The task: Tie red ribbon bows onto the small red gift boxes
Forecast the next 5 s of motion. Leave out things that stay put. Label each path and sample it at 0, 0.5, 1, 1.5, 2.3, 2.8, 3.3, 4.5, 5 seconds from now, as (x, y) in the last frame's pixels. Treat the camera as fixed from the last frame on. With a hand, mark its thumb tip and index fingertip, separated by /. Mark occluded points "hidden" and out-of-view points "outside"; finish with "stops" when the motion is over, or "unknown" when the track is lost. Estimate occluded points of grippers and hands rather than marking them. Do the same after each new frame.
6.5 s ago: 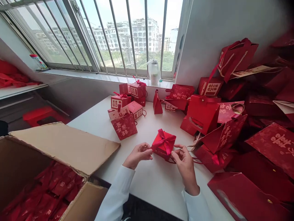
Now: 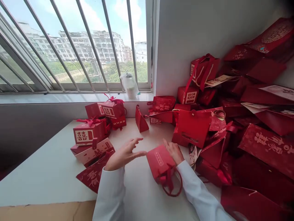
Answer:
small red gift box with gold characters, ribbon and cord handles: (162, 163) (168, 170) (161, 169) (159, 165) (158, 164) (162, 162) (156, 167) (158, 170) (159, 163)
left hand: (147, 151)/(145, 140) (173, 195)/(173, 151) (161, 156)/(159, 152) (156, 146)/(157, 149) (147, 142)/(146, 139) (156, 147)/(153, 155) (163, 143)/(166, 138) (146, 163)/(147, 165) (156, 153)/(155, 154)
right hand: (163, 141)/(162, 146) (178, 159)/(172, 162) (174, 159)/(169, 154) (171, 161)/(164, 156) (173, 155)/(169, 150) (176, 161)/(172, 151) (171, 193)/(167, 195) (168, 156)/(166, 153) (167, 149)/(166, 149)

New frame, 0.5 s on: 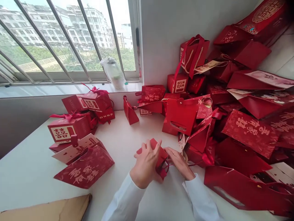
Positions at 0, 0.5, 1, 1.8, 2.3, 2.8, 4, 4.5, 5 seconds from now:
small red gift box with gold characters, ribbon and cord handles: (156, 160) (148, 160) (146, 156) (146, 155) (149, 153) (142, 159) (145, 162) (146, 155) (146, 154)
left hand: (160, 183)/(160, 141) (147, 148)/(147, 144) (142, 138)/(144, 141) (134, 135)/(133, 132) (143, 139)/(139, 148) (149, 135)/(152, 130) (132, 156)/(134, 158) (142, 145)/(141, 147) (147, 135)/(139, 139)
right hand: (165, 148)/(160, 152) (160, 150)/(156, 145) (158, 151)/(151, 147) (160, 145)/(157, 140) (163, 151)/(160, 141) (158, 181)/(153, 183) (155, 147)/(153, 144) (154, 140)/(153, 140) (148, 137)/(147, 137)

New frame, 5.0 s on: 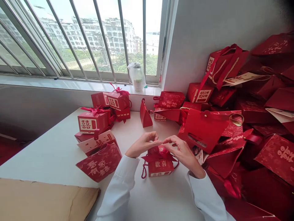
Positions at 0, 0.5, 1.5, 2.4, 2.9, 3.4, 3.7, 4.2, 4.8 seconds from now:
small red gift box with gold characters, ribbon and cord handles: (160, 161) (159, 162) (157, 156) (160, 158) (164, 158) (165, 160) (164, 158) stops
left hand: (164, 142)/(155, 144) (157, 145)/(159, 141) (150, 141)/(158, 141) (154, 145)/(155, 148) (159, 142)/(163, 142) (169, 152)/(167, 153) (159, 148)/(161, 150) (153, 137)/(154, 142) (162, 155)/(162, 153)
right hand: (164, 144)/(162, 144) (163, 145)/(162, 149) (164, 151)/(164, 155) (175, 147)/(176, 150) (174, 145)/(175, 150) (188, 138)/(189, 141) (197, 151)/(202, 156) (174, 151)/(176, 153) (173, 155)/(169, 152)

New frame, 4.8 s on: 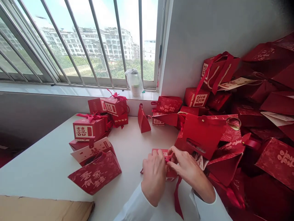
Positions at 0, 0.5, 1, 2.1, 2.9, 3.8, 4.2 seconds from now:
small red gift box with gold characters, ribbon and cord handles: (164, 165) (164, 166) (163, 165) (160, 165) (159, 167) stops
left hand: (162, 163)/(162, 160) (154, 151)/(156, 157) (158, 154)/(154, 160) (157, 156)/(150, 162) (156, 159)/(148, 162) (152, 167)/(147, 168) (156, 167)/(148, 168)
right hand: (173, 162)/(169, 159) (173, 161)/(167, 153) (172, 159)/(166, 152) (173, 160)/(167, 152) (172, 164)/(165, 156) (170, 163)/(164, 155) (169, 164)/(162, 155)

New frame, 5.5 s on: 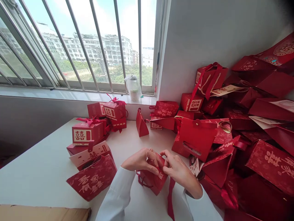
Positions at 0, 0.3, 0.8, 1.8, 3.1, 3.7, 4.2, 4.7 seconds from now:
small red gift box with gold characters, ribbon and cord handles: (154, 174) (154, 173) (155, 173) (160, 171) (164, 170) stops
left hand: (163, 175)/(162, 175) (161, 173)/(159, 173) (163, 166)/(160, 165) (166, 163)/(165, 163) (171, 163)/(167, 161) (171, 164)/(159, 157) (169, 162)/(166, 157) (170, 164)/(169, 162)
right hand: (167, 169)/(160, 158) (166, 167)/(159, 158) (166, 167)/(160, 156) (174, 162)/(167, 156) (174, 158)/(171, 154) (169, 158)/(162, 157) (173, 158)/(166, 154) (175, 159)/(172, 158)

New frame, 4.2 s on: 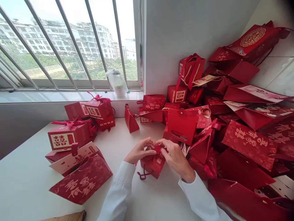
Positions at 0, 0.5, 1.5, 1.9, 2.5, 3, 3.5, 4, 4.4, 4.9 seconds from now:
left hand: (159, 152)/(156, 148) (159, 154)/(159, 153) (162, 157)/(159, 147) (161, 155)/(156, 156) (158, 149)/(160, 150) (160, 146)/(159, 149) (155, 145)/(155, 142) (152, 147)/(156, 142) (155, 147)/(157, 142) (156, 148)/(152, 142)
right hand: (162, 148)/(155, 146) (164, 149)/(162, 148) (162, 141)/(158, 135) (155, 145)/(152, 149) (163, 161)/(163, 158) (160, 150)/(160, 156) (159, 151)/(156, 153) (158, 148)/(156, 151) stops

